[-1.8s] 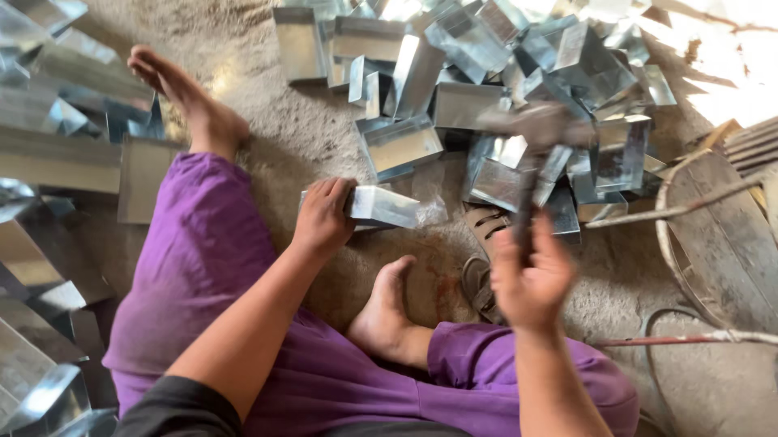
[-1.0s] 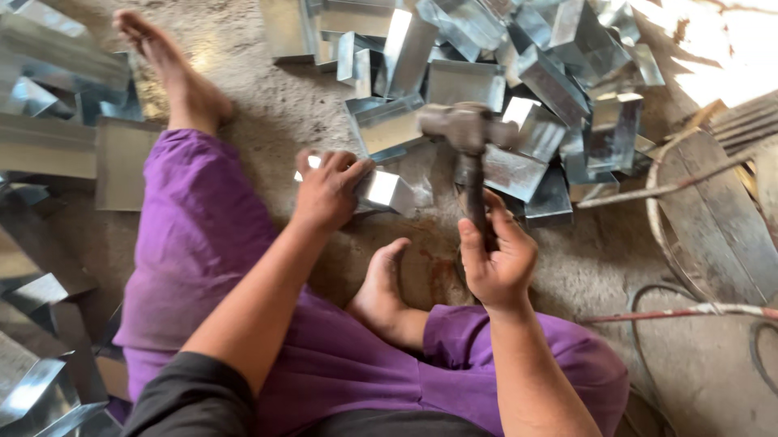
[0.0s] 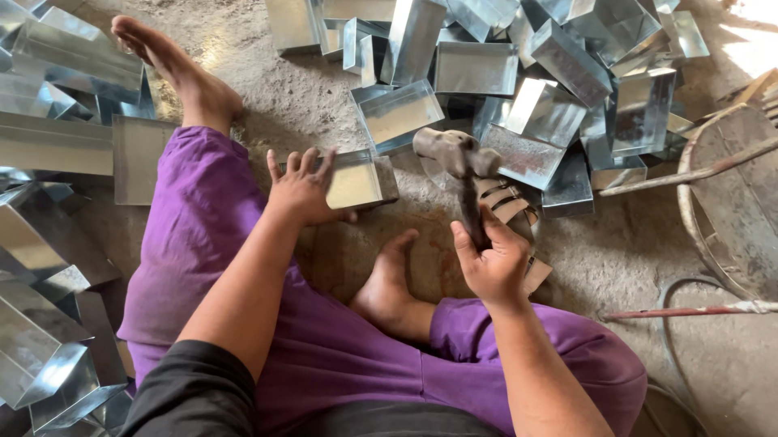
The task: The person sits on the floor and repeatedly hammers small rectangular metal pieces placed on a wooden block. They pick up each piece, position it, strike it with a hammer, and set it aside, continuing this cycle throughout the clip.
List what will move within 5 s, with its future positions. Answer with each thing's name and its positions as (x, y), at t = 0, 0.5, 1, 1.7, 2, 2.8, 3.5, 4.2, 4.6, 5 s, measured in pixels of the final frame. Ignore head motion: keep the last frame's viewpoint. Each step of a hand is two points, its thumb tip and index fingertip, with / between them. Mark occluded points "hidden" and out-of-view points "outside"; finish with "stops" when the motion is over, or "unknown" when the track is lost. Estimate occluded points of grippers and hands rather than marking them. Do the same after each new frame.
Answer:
ball-peen hammer: (466, 188) (432, 192) (422, 195) (442, 182) (441, 183) (541, 163) (575, 154) (444, 149) (445, 182) (445, 188)
rectangular sheet-metal tray: (340, 182) (334, 180) (324, 199) (320, 177) (332, 183) (329, 172) (361, 175) (335, 173) (336, 188) (344, 202)
left hand: (351, 221)/(331, 146) (338, 223)/(323, 150) (330, 186)/(307, 166) (346, 186)/(306, 132) (332, 203)/(340, 150) (328, 164)/(337, 157) (355, 167)/(351, 153) (335, 160)/(345, 148) (331, 174)/(341, 170) (328, 176)/(319, 160)
right hand: (458, 228)/(467, 211) (437, 228)/(444, 211) (423, 224)/(427, 210) (439, 217)/(445, 203) (439, 221)/(444, 208) (500, 215)/(512, 190) (527, 210)/(528, 193) (444, 206)/(456, 176) (440, 221)/(448, 207) (441, 222)/(452, 221)

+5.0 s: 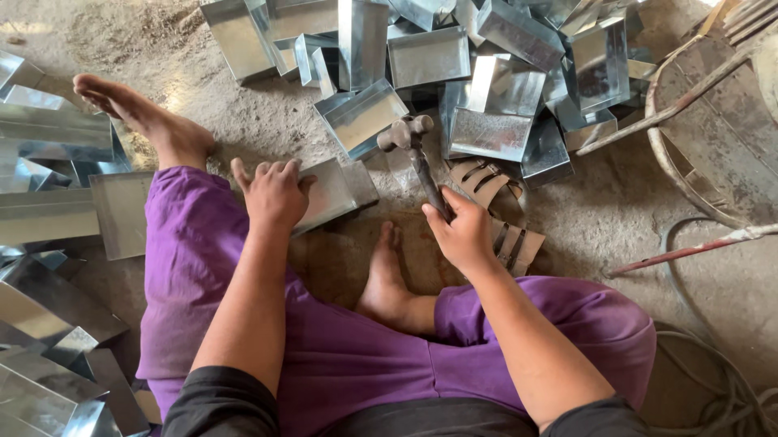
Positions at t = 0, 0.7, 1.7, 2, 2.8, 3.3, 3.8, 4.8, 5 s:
ball-peen hammer: (422, 168) (388, 187) (399, 163) (382, 182) (422, 163) (517, 131) outside (446, 193) (439, 198)
rectangular sheet-metal tray: (316, 197) (312, 182) (292, 205) (293, 205) (314, 246) (314, 246) (314, 246) (305, 203) (298, 215)
left hand: (310, 177)/(299, 163) (338, 219)/(293, 151) (295, 194)/(264, 176) (306, 205)/(273, 160) (182, 320)/(138, 330) outside outside (315, 205)/(294, 224) (320, 208)/(274, 177)
right hand: (424, 202)/(435, 200) (400, 212)/(405, 193) (407, 205)/(411, 187) (395, 210)/(401, 199) (418, 187)/(418, 198) (505, 184)/(485, 182) outside (427, 207)/(428, 199) (421, 213)/(422, 205)

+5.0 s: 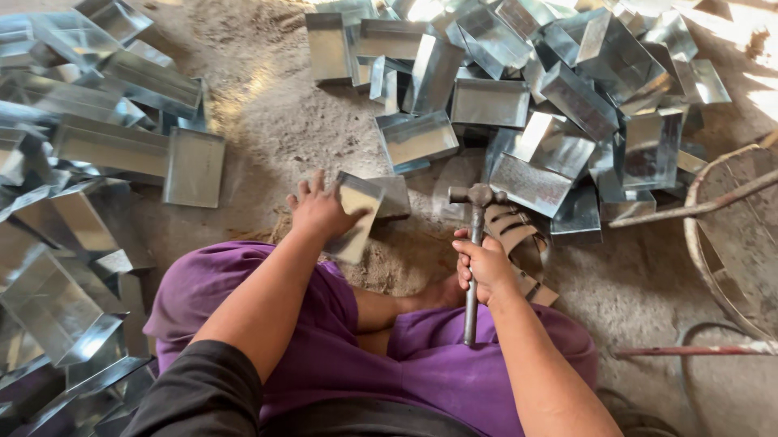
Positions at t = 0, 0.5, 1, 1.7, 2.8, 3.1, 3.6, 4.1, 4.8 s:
ball-peen hammer: (477, 233) (471, 214) (429, 214) (424, 208) (387, 226) (402, 232) (436, 227) (423, 234) (475, 199)
rectangular sheet-metal tray: (349, 216) (370, 195) (365, 198) (368, 214) (527, 149) hidden hidden hidden hidden
rectangular sheet-metal tray: (58, 306) (58, 306) (58, 306) (58, 306) (58, 306) (58, 306) (58, 306) (72, 292) (355, 194)
left hand: (369, 215)/(338, 180) (371, 233)/(358, 166) (369, 234)/(350, 168) (350, 242)/(362, 183) (505, 176)/(550, 85) (491, 190)/(505, 122) (215, 279)/(177, 252) (146, 294)/(59, 271) (356, 229)/(369, 164)
right hand: (456, 242)/(459, 235) (465, 235)/(471, 226) (428, 226)/(435, 208) (424, 220)/(429, 211) (392, 257)/(397, 248) (405, 250)/(409, 242) (425, 240)/(427, 231) (417, 235)/(416, 237) (459, 223)/(463, 204)

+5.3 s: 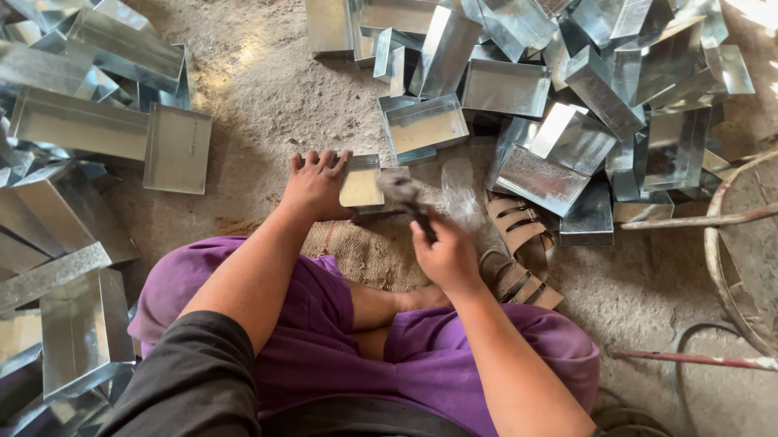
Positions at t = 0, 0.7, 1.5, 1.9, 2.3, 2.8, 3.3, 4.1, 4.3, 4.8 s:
ball-peen hammer: (413, 211) (419, 197) (488, 199) (612, 215) (474, 170) (511, 209) (431, 215) (469, 202) (555, 205) (432, 170)
rectangular sheet-metal tray: (343, 183) (347, 185) (394, 184) (403, 187) (401, 184) (356, 190) (353, 190) (382, 189) stops
left hand: (353, 220)/(345, 147) (360, 218)/(340, 153) (368, 171)/(369, 159) (379, 177)/(381, 159) (375, 170)/(381, 154) (360, 181)/(368, 181) (357, 185)/(365, 183) (364, 183)/(366, 166) (361, 185)/(363, 164) (357, 183)/(359, 158)
right hand: (413, 226)/(415, 220) (419, 213)/(424, 210) (477, 221)/(484, 218) (543, 215)/(561, 185) (463, 194)/(471, 175) (495, 223)/(490, 217) (430, 220)/(434, 215) (466, 218)/(470, 211) (522, 237)/(526, 213) (429, 191)/(439, 173)

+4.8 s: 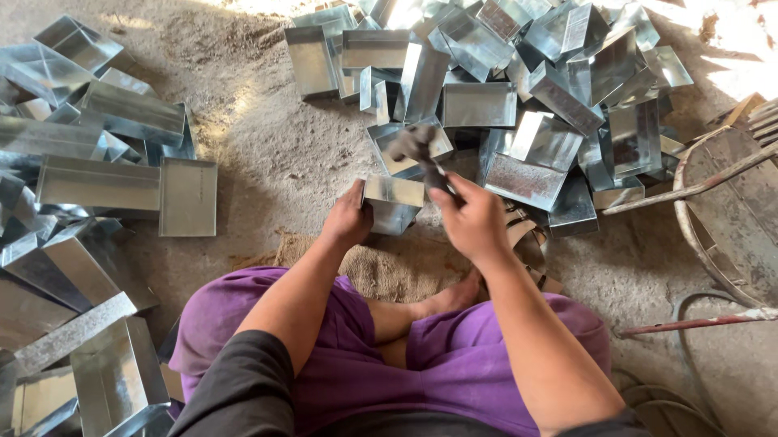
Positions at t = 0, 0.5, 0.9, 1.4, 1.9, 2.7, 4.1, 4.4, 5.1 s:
ball-peen hammer: (434, 176) (476, 207) (468, 208) (471, 212) (532, 191) (446, 206) (446, 203) (460, 197) (419, 225)
rectangular sheet-metal tray: (390, 204) (361, 218) (355, 215) (370, 220) (364, 204) (361, 204) (365, 216) (364, 208) (353, 204)
left hand: (365, 202)/(364, 179) (350, 198)/(349, 196) (385, 213)/(354, 181) (356, 194)/(352, 199) (367, 199)/(373, 193) (367, 198)/(371, 194) (358, 198)/(354, 193) (379, 246)/(369, 179) (360, 239)/(358, 173)
right hand: (435, 195)/(440, 178) (468, 220)/(467, 222) (464, 222)/(462, 220) (466, 225)/(463, 223) (514, 215)/(516, 197) (443, 214)/(445, 211) (443, 214)/(448, 221) (456, 211)/(463, 200) (421, 233)/(431, 232)

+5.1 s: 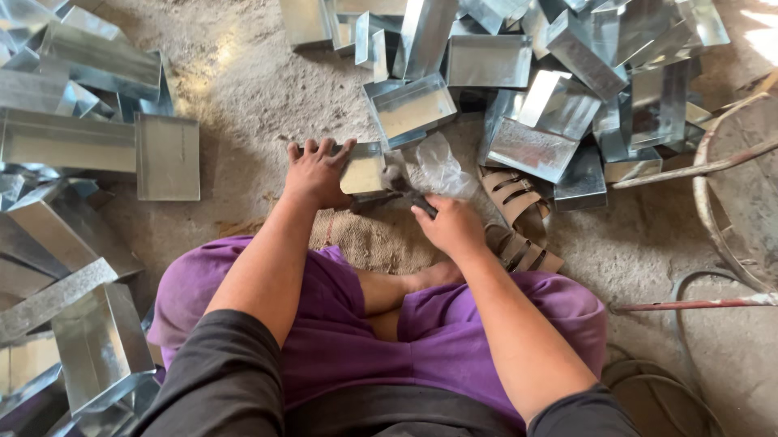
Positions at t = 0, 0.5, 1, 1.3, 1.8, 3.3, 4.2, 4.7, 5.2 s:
ball-peen hammer: (413, 197) (583, 174) (443, 170) (446, 170) (428, 185) (466, 194) (369, 219) (387, 225) (385, 220)
rectangular sheet-metal tray: (344, 170) (335, 179) (331, 181) (343, 178) (353, 169) (353, 186) (327, 191) hidden hidden
left hand: (350, 208)/(352, 137) (350, 173)/(311, 138) (345, 176)/(313, 145) (355, 203)/(330, 142) (356, 207)/(357, 138) (349, 173)/(334, 116) (322, 243)/(324, 151) unknown
right hand: (415, 206)/(425, 205) (535, 194)/(537, 172) (432, 189)/(436, 181) (439, 182)/(446, 184) (427, 197)/(433, 192) (463, 177)/(463, 186) (365, 230)/(373, 211) (379, 226)/(384, 215) (370, 223)/(378, 216)

